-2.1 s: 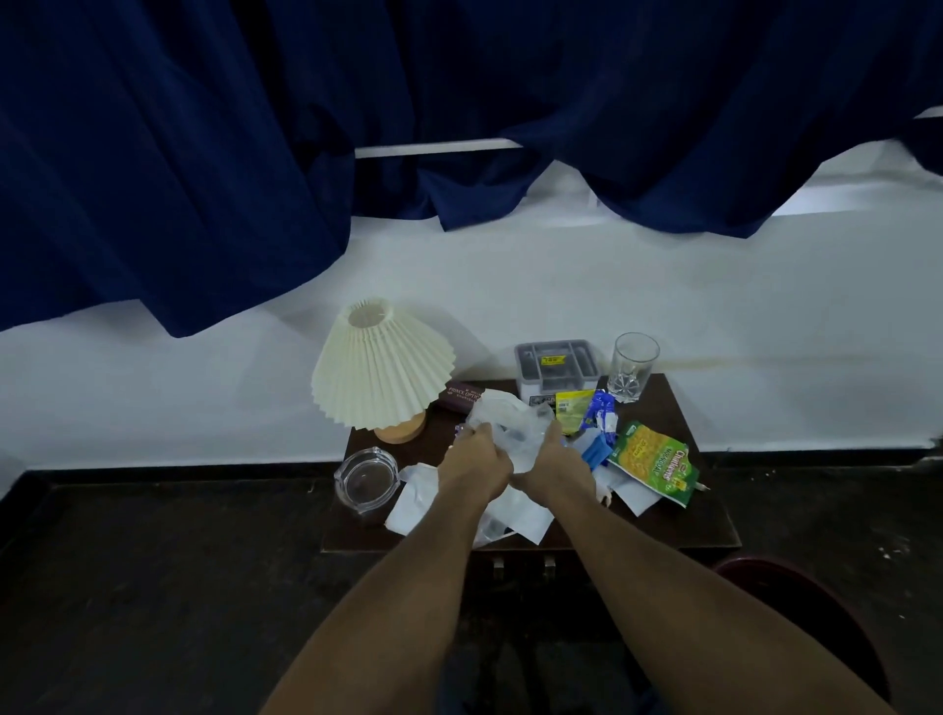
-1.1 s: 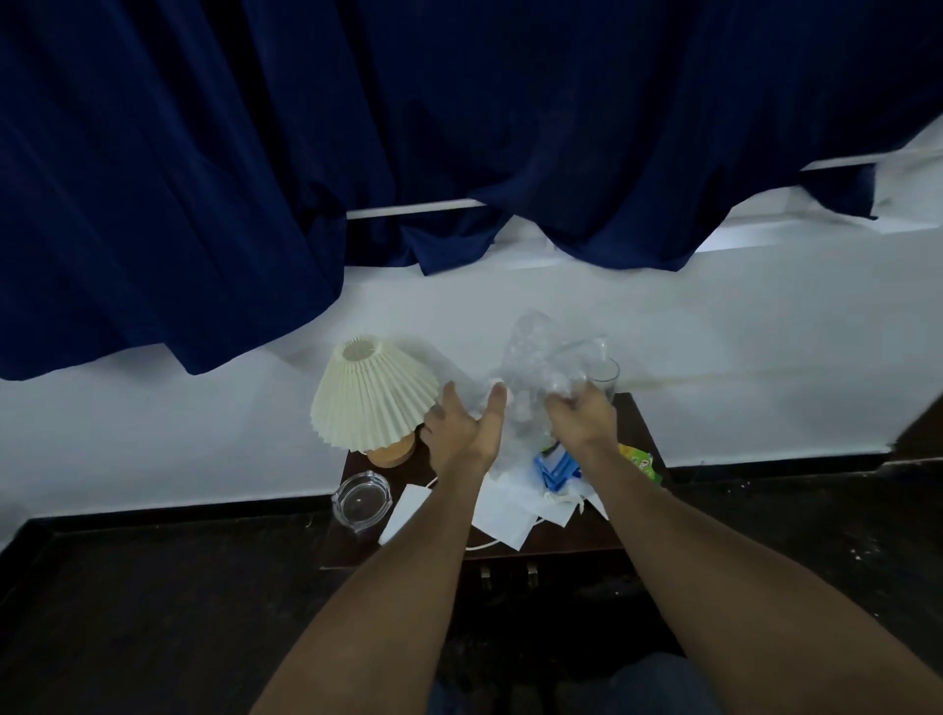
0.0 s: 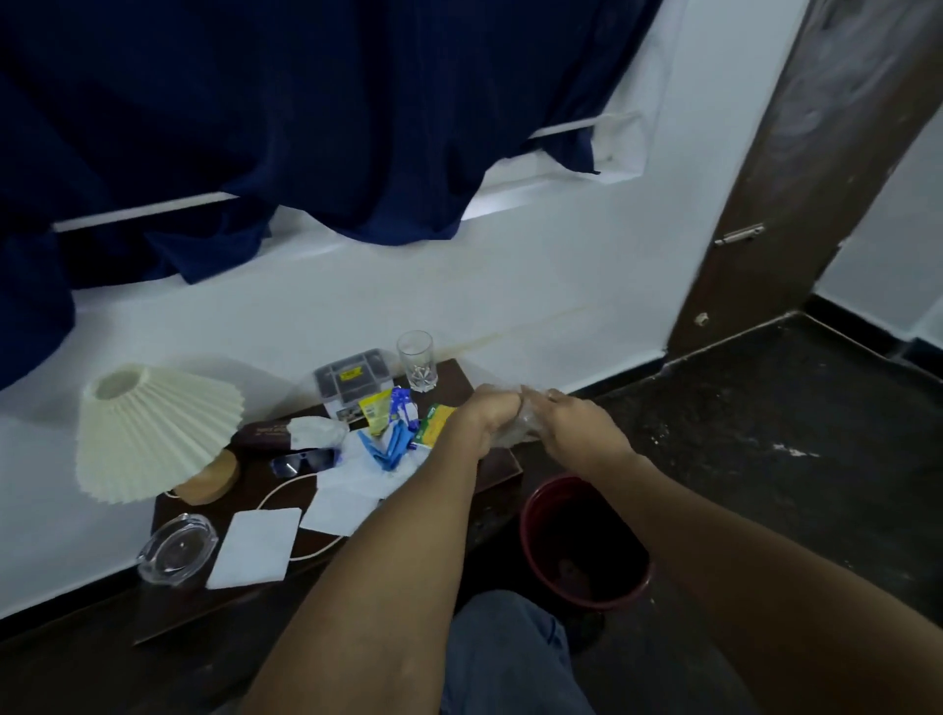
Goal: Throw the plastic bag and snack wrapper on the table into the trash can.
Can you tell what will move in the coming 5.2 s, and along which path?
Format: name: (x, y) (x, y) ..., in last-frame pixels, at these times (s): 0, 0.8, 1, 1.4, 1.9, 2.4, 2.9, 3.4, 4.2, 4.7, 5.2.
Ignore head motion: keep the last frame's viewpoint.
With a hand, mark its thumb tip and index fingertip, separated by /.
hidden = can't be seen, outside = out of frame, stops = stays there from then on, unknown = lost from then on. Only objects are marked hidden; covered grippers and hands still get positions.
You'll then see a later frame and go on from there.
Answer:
translucent plastic bag: (516, 422) (595, 517) (558, 559) stops
green and yellow snack wrapper: (436, 426) (436, 426) (436, 426) (436, 426) (448, 420) (431, 407) (424, 382) (479, 404) (588, 512) (573, 541) (573, 541)
light blue wrapper: (387, 447) (387, 447) (387, 447) (387, 447) (387, 447) (387, 447) (387, 447) (387, 447) (387, 447) (392, 433) (396, 421)
flat white tissue: (439, 460) (439, 460) (439, 460) (439, 460) (439, 460) (439, 460) (439, 460) (439, 460) (448, 429) (429, 434) (429, 434)
left hand: (522, 407)/(536, 407) (555, 427)/(517, 423) (519, 424)/(495, 422) (417, 425)/(408, 411) (380, 434)/(350, 440) (368, 420)/(354, 425) (413, 383)/(431, 385) (447, 398)/(467, 389) (452, 441)/(431, 427) (395, 425)/(355, 434) (376, 425)/(378, 426)
right hand: (543, 425)/(520, 381) (603, 524)/(619, 477) (605, 512)/(620, 464) (456, 440)/(454, 428) (433, 449)/(437, 431) (438, 421)/(439, 419) (433, 396)/(424, 390) (493, 398)/(490, 384) (602, 495)/(625, 487) (588, 499)/(620, 489) (442, 413)/(449, 409)

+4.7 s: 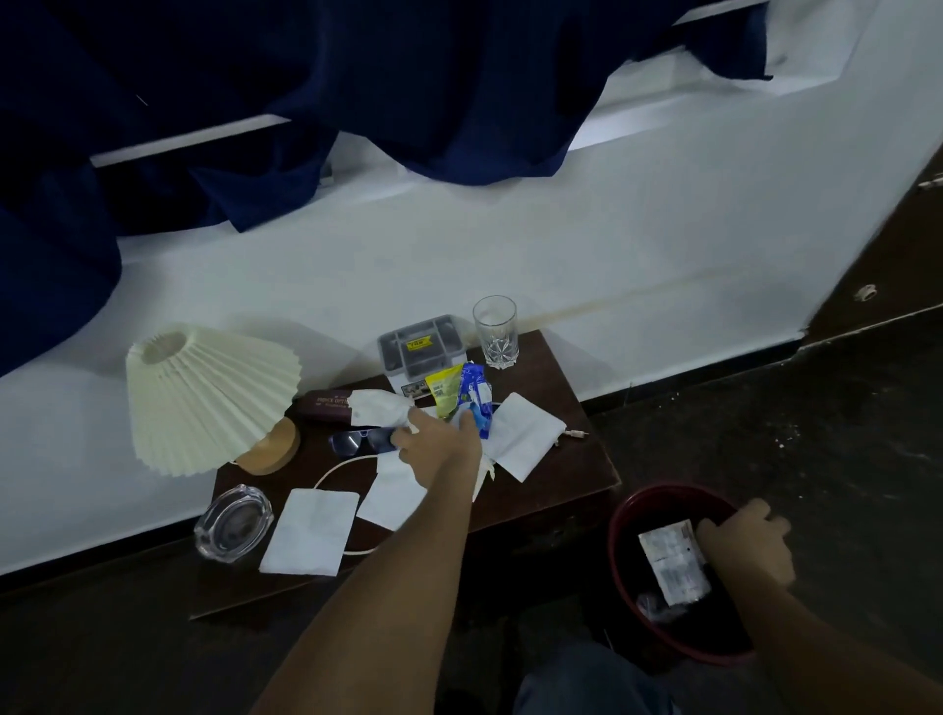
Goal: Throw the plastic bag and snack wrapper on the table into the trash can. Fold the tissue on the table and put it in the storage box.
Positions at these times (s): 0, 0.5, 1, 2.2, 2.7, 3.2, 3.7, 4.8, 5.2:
light blue wrapper: (458, 422) (467, 411) (565, 461) hidden hidden hidden (722, 617) hidden hidden
dark blue and white wrapper: (474, 395) (474, 395) (474, 395) (474, 395) (476, 397) (486, 366) (691, 446) hidden hidden
small yellow wrapper: (445, 388) (445, 388) (445, 388) (445, 388) (450, 383) (470, 372) (644, 461) hidden hidden
left hand: (467, 413)/(419, 417) (445, 412)/(447, 412) (528, 448)/(551, 451) (439, 417)/(428, 402) (440, 398)/(432, 399) (462, 368)/(464, 377) (627, 440)/(621, 443) (389, 400)/(386, 395) (364, 392)/(348, 413)
right hand: (709, 532)/(756, 525) (526, 405)/(534, 398) (552, 436)/(567, 444) (508, 422)/(514, 397) (484, 410)/(485, 404) (499, 367)/(503, 378) (710, 443)/(713, 465) (456, 398)/(456, 394) (415, 419)/(417, 404)

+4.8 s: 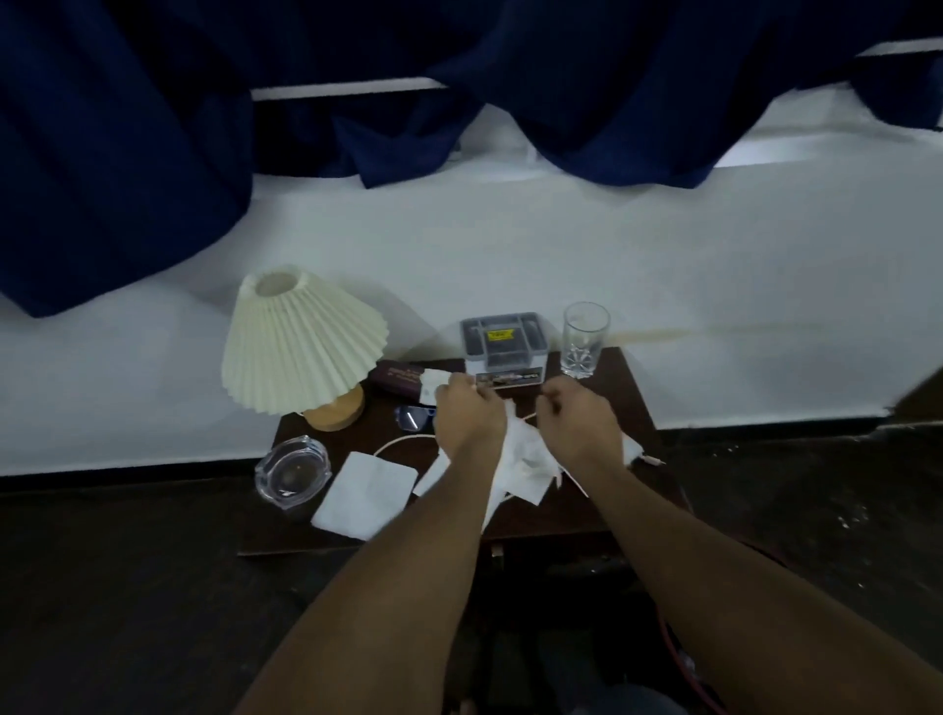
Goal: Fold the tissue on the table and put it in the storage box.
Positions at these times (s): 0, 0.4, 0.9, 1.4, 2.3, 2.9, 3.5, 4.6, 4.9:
crumpled white tissue: (435, 386) (457, 387) (468, 367) (649, 444) hidden hidden (787, 694) hidden hidden
torn white tissue scrap: (532, 457) (532, 457) (532, 457) (537, 454) (546, 450) (537, 446) (776, 554) hidden hidden
left hand: (476, 384)/(470, 379) (443, 372)/(421, 390) (446, 356)/(448, 363) (597, 413)/(588, 401) (500, 454)/(501, 439) (497, 464)/(499, 449) (553, 500)/(543, 479) (484, 525)/(469, 503) (450, 483)/(447, 491)
right hand: (548, 396)/(546, 392) (492, 410)/(494, 396) (499, 384)/(502, 366) (638, 451)/(661, 475) (555, 455)/(568, 436) (537, 450)/(548, 447) (776, 558)/(791, 580) (494, 481)/(495, 476) (467, 442)/(470, 450)

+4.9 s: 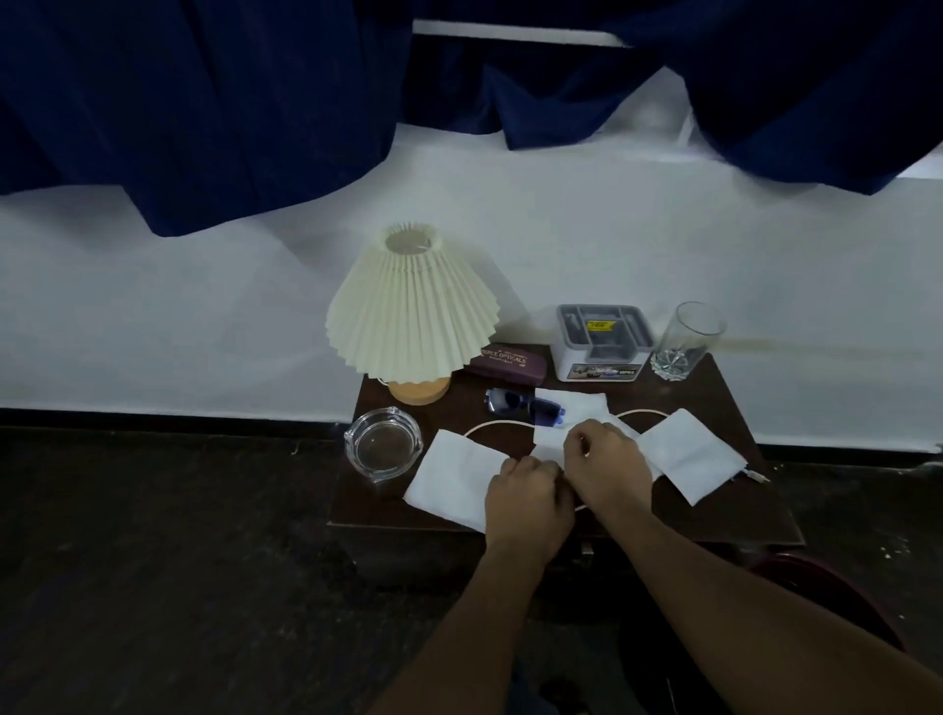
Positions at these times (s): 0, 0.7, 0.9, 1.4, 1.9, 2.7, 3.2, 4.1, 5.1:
flat white tissue: (548, 460) (594, 425) (658, 433) (801, 419) (775, 435) (712, 415) (693, 405) (652, 327) (605, 290)
left hand: (565, 476)/(556, 483) (553, 407)/(562, 418) (599, 401)/(608, 420) (719, 405)/(694, 378) (678, 419)/(679, 387) (631, 385)/(633, 353) (601, 387)/(608, 383) (617, 365)/(610, 372) (604, 339)/(590, 329)
right hand: (577, 434)/(576, 443) (607, 417)/(598, 422) (657, 425)/(626, 426) (755, 411)/(739, 398) (742, 414)/(736, 363) (687, 403)/(677, 371) (674, 377)/(668, 359) (629, 305)/(638, 365) (610, 291)/(630, 302)

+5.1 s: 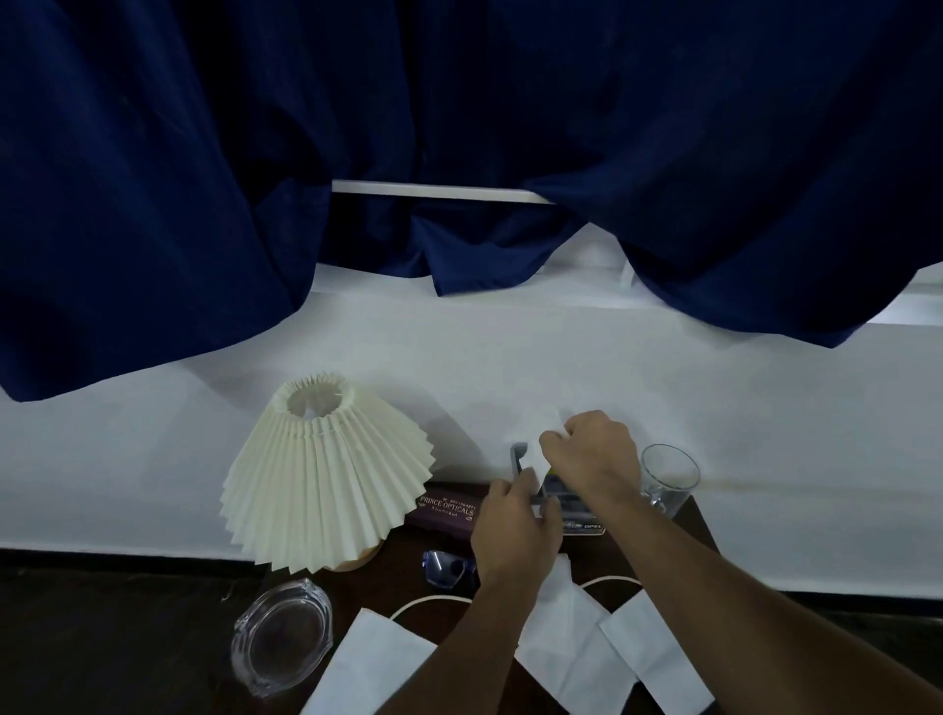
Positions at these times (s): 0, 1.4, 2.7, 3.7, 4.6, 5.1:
flat white tissue: (541, 454) (527, 467) stops
flat white tissue: (656, 652) (659, 644) (643, 563) (652, 588) (642, 527) (630, 493)
left hand: (555, 496)/(541, 480) (577, 593)/(553, 553) (666, 601)/(627, 593) (583, 597)/(619, 589) (635, 546)/(630, 551) (618, 520)/(625, 529)
right hand: (559, 441)/(579, 458) (674, 644)/(696, 626) (686, 556)/(670, 547) (716, 577)/(687, 586) (706, 557)/(640, 499) (681, 476)/(678, 486)

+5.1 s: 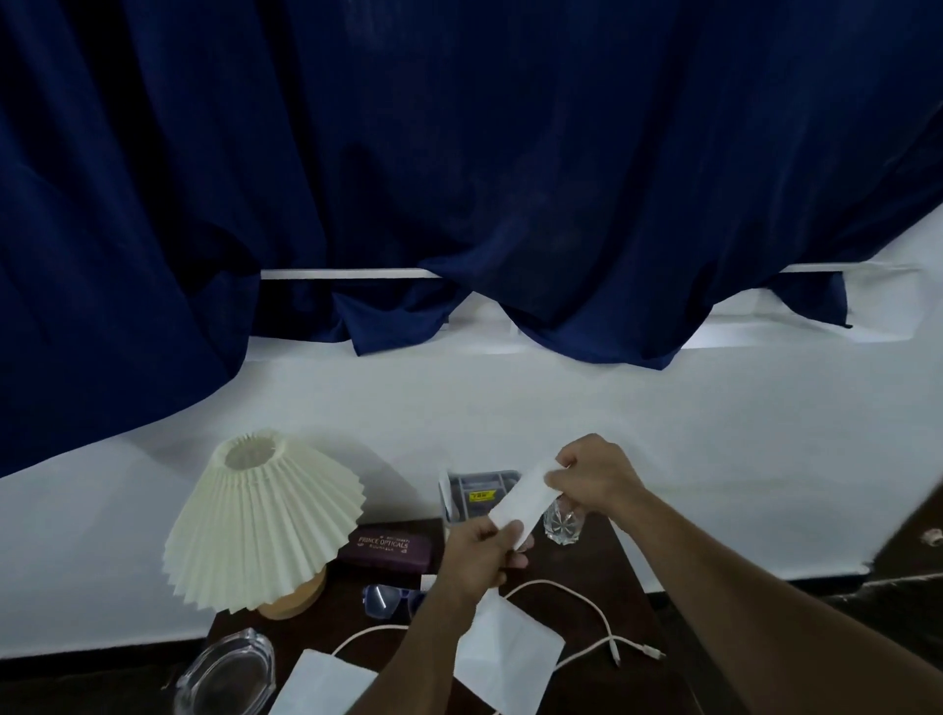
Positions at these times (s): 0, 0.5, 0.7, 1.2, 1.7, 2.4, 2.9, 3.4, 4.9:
flat white tissue: (526, 503) (525, 483) (518, 488) stops
flat white tissue: (507, 653) (507, 653) (507, 653) (507, 653) (510, 660) (539, 569) (551, 535) (551, 547) (539, 574)
left hand: (517, 527)/(524, 533) (519, 551)/(527, 557) (518, 558)/(526, 563) (494, 575)/(503, 577) (467, 627)/(477, 633) (522, 588)/(525, 643) (512, 546)/(528, 533) (491, 535)/(511, 527) (502, 554)/(506, 573)
right hand: (562, 483)/(559, 492) (546, 464)/(543, 464) (534, 473)/(530, 471) (534, 444)/(538, 462) (519, 649)/(544, 622) (549, 560)/(551, 551) (579, 537)/(563, 527) (581, 530)/(559, 520) (570, 553)/(553, 548)

